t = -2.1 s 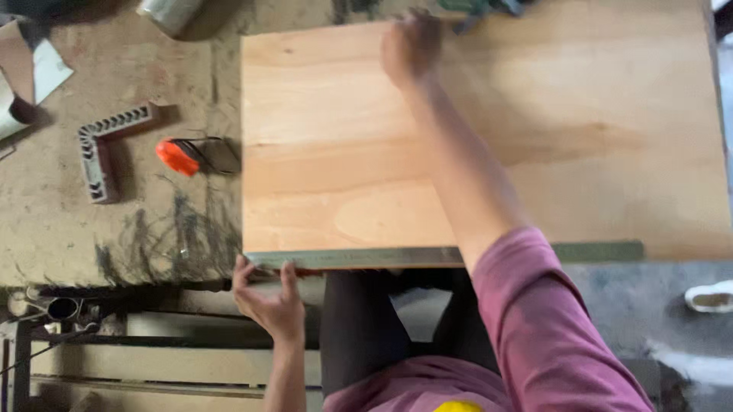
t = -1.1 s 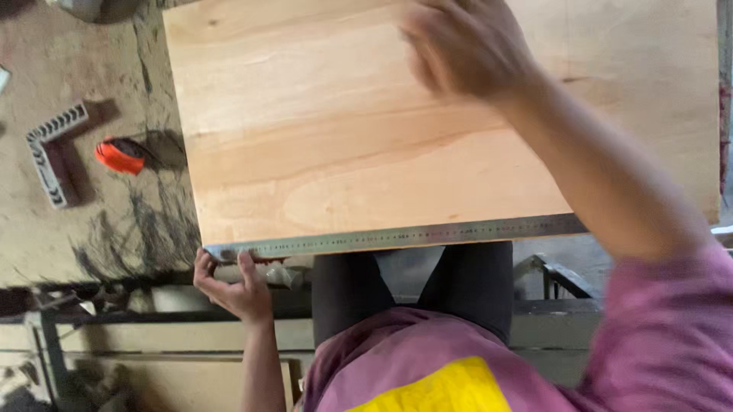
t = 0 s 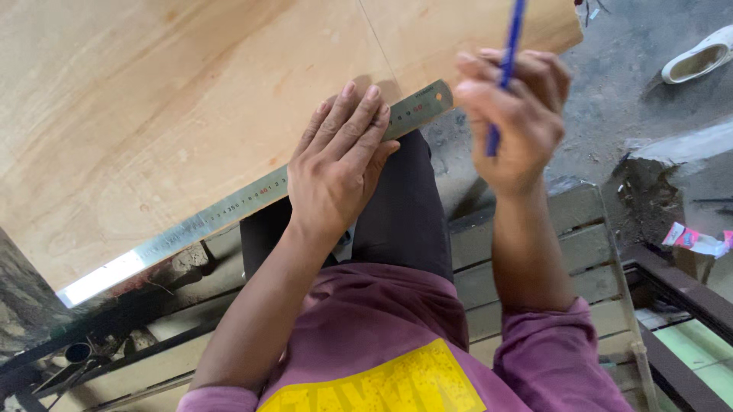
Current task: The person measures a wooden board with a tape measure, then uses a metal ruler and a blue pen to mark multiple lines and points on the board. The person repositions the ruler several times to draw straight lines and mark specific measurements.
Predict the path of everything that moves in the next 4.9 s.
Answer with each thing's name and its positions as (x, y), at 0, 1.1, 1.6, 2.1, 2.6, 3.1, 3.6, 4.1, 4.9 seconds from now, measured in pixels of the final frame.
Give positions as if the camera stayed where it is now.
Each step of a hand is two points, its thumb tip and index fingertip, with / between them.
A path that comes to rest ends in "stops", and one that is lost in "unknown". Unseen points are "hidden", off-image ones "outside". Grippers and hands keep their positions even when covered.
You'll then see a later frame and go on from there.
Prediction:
metal ruler: (259, 193) (256, 187) (283, 137) (261, 140) (198, 159) (154, 184) (153, 188) (174, 179) (186, 221)
blue pen: (506, 74) (480, 49) (391, 73) (309, 94) (235, 114) (55, 232) (67, 235) (74, 240) (202, 198)
left hand: (396, 140)/(385, 109) (387, 147)/(376, 102) (142, 251)/(71, 245) (95, 252)/(57, 246) (81, 251)/(37, 244) (83, 249)/(33, 250) (90, 248)/(52, 253) (91, 251)/(67, 251) (73, 298)/(52, 300)
right hand: (463, 105)/(465, 91) (447, 116)/(459, 94) unknown

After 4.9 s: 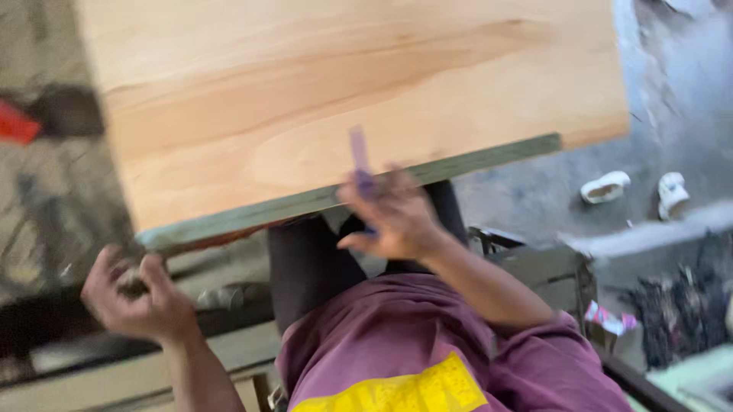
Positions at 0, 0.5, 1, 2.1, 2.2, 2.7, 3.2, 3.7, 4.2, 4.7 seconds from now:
metal ruler: (338, 195) (355, 204) (378, 199) (379, 184) (377, 182) (373, 180) (360, 162) (361, 166) (355, 195) (388, 201)
blue pen: (363, 179) (547, 153) (535, 157) (547, 134) (548, 133) (546, 125) (552, 129) (558, 134) (565, 139) (566, 151)
left hand: (155, 251)/(123, 249) (472, 212)/(480, 179) (482, 191)/(488, 173) (375, 197)/(369, 174) (376, 197)/(369, 173) (374, 196)/(361, 172) (123, 225)/(118, 219) (134, 222)/(130, 218) (115, 260)/(111, 254) (210, 239)/(171, 235)
right hand: (346, 238)/(347, 189) (517, 177)/(531, 160) (505, 179)/(518, 171) (517, 160)/(531, 154) (517, 159)/(530, 153) (517, 154)/(529, 147) unknown

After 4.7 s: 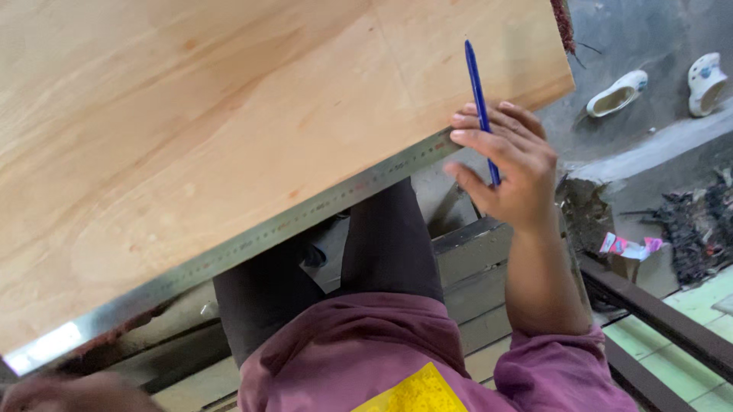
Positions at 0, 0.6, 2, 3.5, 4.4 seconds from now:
metal ruler: (258, 238) (280, 225) (303, 212) stops
blue pen: (482, 112) (553, 141) (511, 131) stops
left hand: (102, 308)/(47, 323) (405, 194)/(421, 173) (421, 176)/(422, 179) (426, 172)/(417, 187) (427, 171)/(418, 186)
right hand: (448, 159)/(461, 135) (503, 141)/(489, 137) (431, 148)/(461, 134) (436, 145)/(469, 137) (428, 144)/(458, 135)

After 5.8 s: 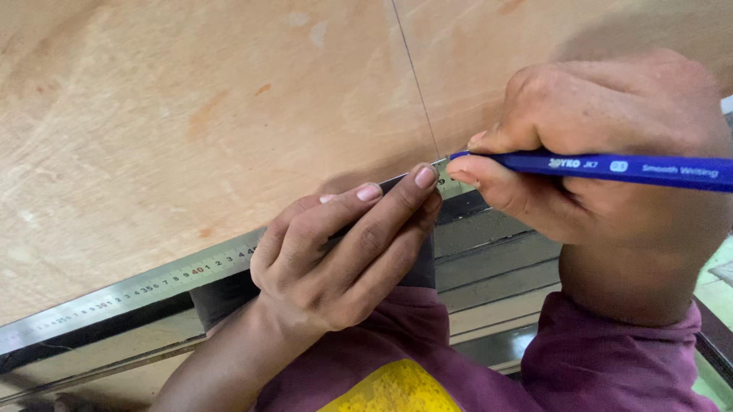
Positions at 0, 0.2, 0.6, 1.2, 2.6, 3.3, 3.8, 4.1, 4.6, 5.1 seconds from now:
metal ruler: (206, 265) (204, 267) (201, 269) (192, 262) outside outside outside outside outside outside
blue pen: (601, 167) (599, 168) (598, 172) (656, 125) outside hidden hidden hidden hidden hidden
left hand: (424, 195)/(406, 221) (427, 194)/(404, 222) (419, 194)/(406, 218) (416, 198)/(410, 211) outside outside outside outside unknown
right hand: (441, 159)/(496, 146) (438, 160)/(498, 152) (435, 162)/(499, 154) (525, 132)/(551, 103) unknown

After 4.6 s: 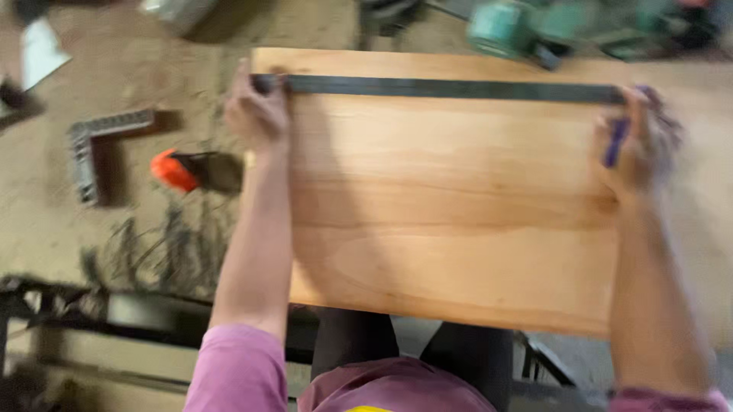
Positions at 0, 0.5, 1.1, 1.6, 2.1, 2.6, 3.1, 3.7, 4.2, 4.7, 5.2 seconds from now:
metal ruler: (447, 89) (447, 91) (439, 98) (439, 98) (439, 98) (445, 151) (431, 159) (433, 153) (439, 167) (439, 168) (406, 173)
blue pen: (620, 135) (623, 136) outside outside (727, 321) (648, 250) (572, 183) (574, 179) (579, 221) (569, 222) (595, 259)
plywood board: (498, 192) (498, 192) (488, 200) (483, 233) (489, 281) (475, 282) (461, 284) stops
left hand: (276, 59)/(242, 52) (286, 69)/(251, 68) (291, 115)/(243, 118) (283, 140)/(259, 151) (292, 196)/(253, 186) (364, 180)/(329, 132) (371, 161)/(328, 116) (377, 153)/(325, 107) (376, 164)/(313, 118) (277, 145)/(245, 141) (248, 159)/(223, 152)
right hand: (603, 117)/(622, 83) (601, 118)/(627, 88) outside outside (704, 295)/(710, 299) unknown

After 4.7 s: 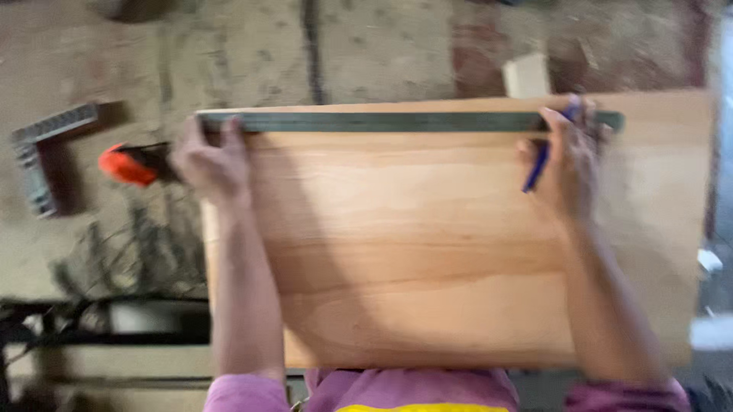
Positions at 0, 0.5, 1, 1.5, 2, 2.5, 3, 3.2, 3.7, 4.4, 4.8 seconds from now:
metal ruler: (410, 122) (377, 133) (376, 130) (380, 128) (383, 125) (385, 129) (408, 141) (410, 143) stops
blue pen: (544, 154) (572, 187) (587, 183) (588, 183) (588, 182) (582, 184) (598, 193) (660, 223) (624, 208) (614, 202) (614, 201)
left hand: (235, 120)/(200, 121) (209, 140)/(180, 137) (200, 142)/(175, 137) (197, 139)/(178, 138) (197, 134)/(172, 133) unknown
right hand: (519, 143)/(550, 109) (549, 173)/(584, 146) (565, 172)/(588, 151) (575, 173)/(591, 159) (575, 172)/(590, 159) (574, 171)/(587, 158) (586, 183)/(596, 156) (617, 193)/(603, 182) (593, 178)/(612, 173) (591, 170)/(607, 165) (590, 169)/(608, 166)

